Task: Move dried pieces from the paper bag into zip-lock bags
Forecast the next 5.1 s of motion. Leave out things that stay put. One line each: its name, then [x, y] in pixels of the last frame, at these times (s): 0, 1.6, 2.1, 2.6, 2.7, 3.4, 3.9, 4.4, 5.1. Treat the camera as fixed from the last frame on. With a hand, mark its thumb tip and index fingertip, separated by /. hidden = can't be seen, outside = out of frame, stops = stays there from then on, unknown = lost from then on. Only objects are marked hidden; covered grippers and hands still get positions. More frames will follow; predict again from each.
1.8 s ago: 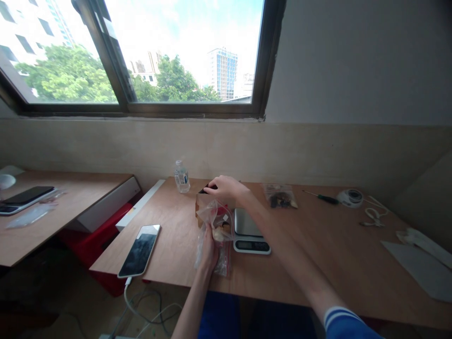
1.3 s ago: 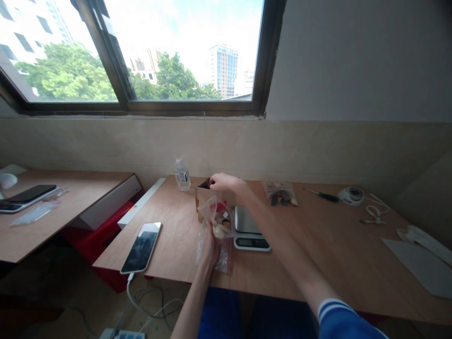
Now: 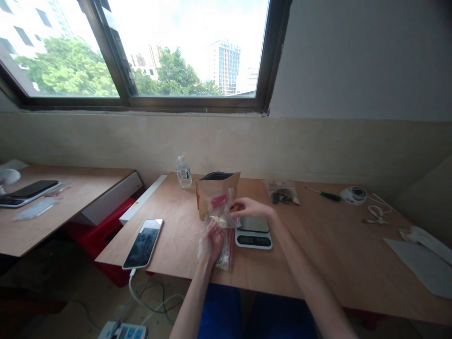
clear zip-lock bag: [221, 213] [222, 215] [221, 211] [219, 211] [221, 213] [232, 234] [218, 240] stops
clear zip-lock bag: [283, 194] [283, 194] [283, 194] [283, 194] [283, 194] [283, 194] [283, 194] [286, 191] [277, 251]
pale round dried piece: [222, 222] hidden [234, 167] hidden hidden hidden hidden hidden hidden
left hand: [218, 222]/[218, 218] [224, 225]/[221, 217] [219, 223]/[218, 218] [218, 223]/[216, 218] [220, 223]/[219, 219] [221, 220]/[224, 222] [213, 225]/[204, 217] [231, 239]/[229, 224] [253, 243]/[256, 257]
right hand: [231, 215]/[228, 211] [223, 222]/[221, 216] [230, 175]/[231, 164] [227, 181]/[220, 176] [229, 191]/[230, 182] [237, 208]/[234, 214] [274, 202]/[275, 198] [286, 194]/[284, 195] [286, 220]/[287, 222]

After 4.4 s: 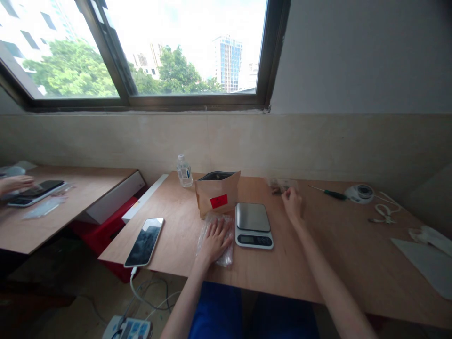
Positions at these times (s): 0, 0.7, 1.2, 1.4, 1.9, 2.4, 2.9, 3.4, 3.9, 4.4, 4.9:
clear zip-lock bag: [286, 189] [273, 254] [249, 241] [243, 242] [249, 252] [248, 240] [243, 234] [216, 221] [212, 222] stops
bunch of brown dried pieces: hidden hidden hidden hidden hidden hidden [243, 237] [232, 233] [223, 229] [215, 225] [218, 229]
left hand: [230, 238]/[229, 223] [251, 243]/[254, 257] [246, 235]/[240, 246] [241, 234]/[234, 248] [241, 235]/[239, 247] [245, 243]/[239, 261] [225, 233]/[237, 226] unknown
right hand: [287, 193]/[285, 193] [285, 220]/[287, 222] [249, 238]/[247, 240] [239, 245]/[241, 247] [245, 240]/[241, 253] [265, 227]/[258, 229] [262, 216]/[255, 216] [223, 224]/[215, 214] [215, 226]/[209, 221] [220, 228]/[211, 227] [215, 236]/[209, 230]

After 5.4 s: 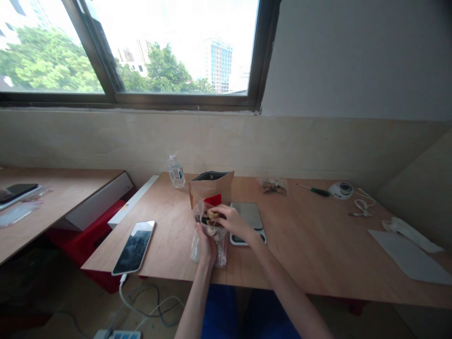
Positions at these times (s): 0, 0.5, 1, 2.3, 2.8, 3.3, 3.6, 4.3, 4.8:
bunch of brown dried pieces: [213, 216] [223, 179] [214, 177] [213, 177] hidden hidden hidden hidden hidden
black dried piece: hidden hidden [205, 219] [203, 221] [204, 221] [211, 219] [215, 217] [222, 165] hidden
left hand: [200, 223]/[208, 215] [200, 222]/[206, 215] [200, 225]/[205, 217] [200, 224]/[204, 217] [201, 224]/[205, 216] [204, 221]/[206, 216] [209, 224]/[207, 221] [204, 222]/[204, 222] [204, 222]/[205, 221]
right hand: [214, 218]/[208, 213] [223, 179]/[221, 170] [215, 176]/[207, 176] [216, 181]/[210, 181] [203, 174]/[198, 176] [214, 208]/[208, 209] [210, 224]/[206, 215] [226, 167]/[223, 160] [221, 187]/[213, 191]

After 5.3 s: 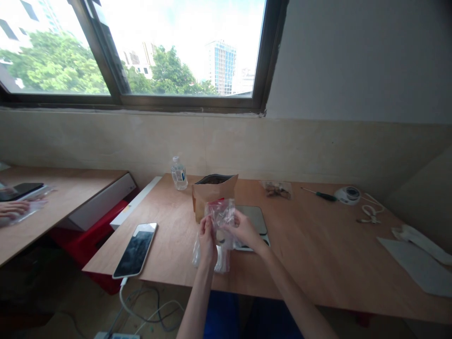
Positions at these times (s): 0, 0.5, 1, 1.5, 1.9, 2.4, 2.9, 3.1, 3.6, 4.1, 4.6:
clear zip-lock bag: [222, 220] [218, 218] [213, 240] [214, 243] [214, 242] [214, 244] [211, 248] stops
clear zip-lock bag: [278, 189] [278, 189] [278, 189] [278, 189] [278, 189] [278, 189] [281, 200] [284, 212] [239, 241] [232, 240] [236, 240]
pale and dark dried pieces: [220, 236] [219, 233] [216, 171] hidden hidden hidden hidden hidden hidden hidden hidden
left hand: [209, 219]/[211, 218] [204, 216]/[205, 215] [199, 230]/[197, 224] [210, 235]/[209, 227] [223, 240]/[221, 226] [222, 240]/[221, 229] [224, 238]/[227, 229] [235, 232]/[226, 216] [231, 232]/[227, 240] [228, 232]/[229, 238] [234, 234]/[234, 244]
right hand: [221, 227]/[224, 219] [219, 236]/[218, 230] [220, 171]/[213, 167] [220, 177]/[211, 177] [265, 195]/[266, 188] [271, 198]/[272, 195] unknown

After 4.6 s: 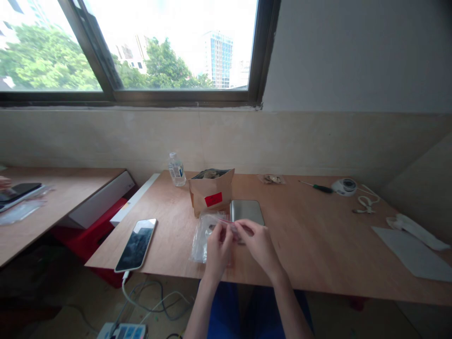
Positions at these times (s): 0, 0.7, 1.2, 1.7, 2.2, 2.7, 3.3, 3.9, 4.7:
clear zip-lock bag: [225, 230] [230, 214] [219, 213] [220, 212] [220, 214] [220, 212] [217, 214] stops
thin tan dried slice: hidden hidden hidden hidden [226, 211] [231, 209] [216, 158] hidden hidden
left hand: [230, 227]/[230, 236] [224, 222]/[222, 211] [218, 216]/[220, 211] [217, 216]/[220, 211] [215, 217]/[217, 211] stops
right hand: [237, 223]/[233, 227] [242, 199]/[241, 196] [220, 216]/[216, 209] [223, 215]/[222, 212] [226, 211]/[228, 210] [231, 208]/[233, 206] [216, 164]/[219, 162] [219, 174]/[212, 173] [219, 215]/[216, 211]

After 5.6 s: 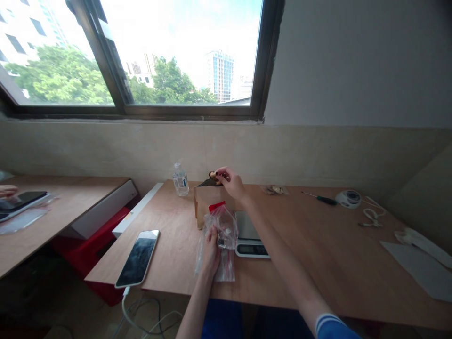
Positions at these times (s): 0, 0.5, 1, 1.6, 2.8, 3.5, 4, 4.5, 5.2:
brown dried slice: hidden hidden hidden hidden hidden hidden [225, 242] [227, 238] [230, 219]
left hand: [215, 227]/[220, 226] [215, 227]/[221, 225] [216, 227]/[220, 224] [215, 228]/[218, 225] [216, 229]/[218, 227] [215, 228]/[219, 224] [222, 222]/[224, 219] [216, 221]/[220, 224] [203, 226]/[212, 236]
right hand: [216, 173]/[217, 173] [217, 174]/[220, 174] [217, 170]/[220, 170] [218, 173]/[218, 170] [220, 192]/[213, 196] [233, 212]/[227, 214] [226, 236]/[222, 235] [218, 243]/[215, 235] [234, 218]/[230, 213]

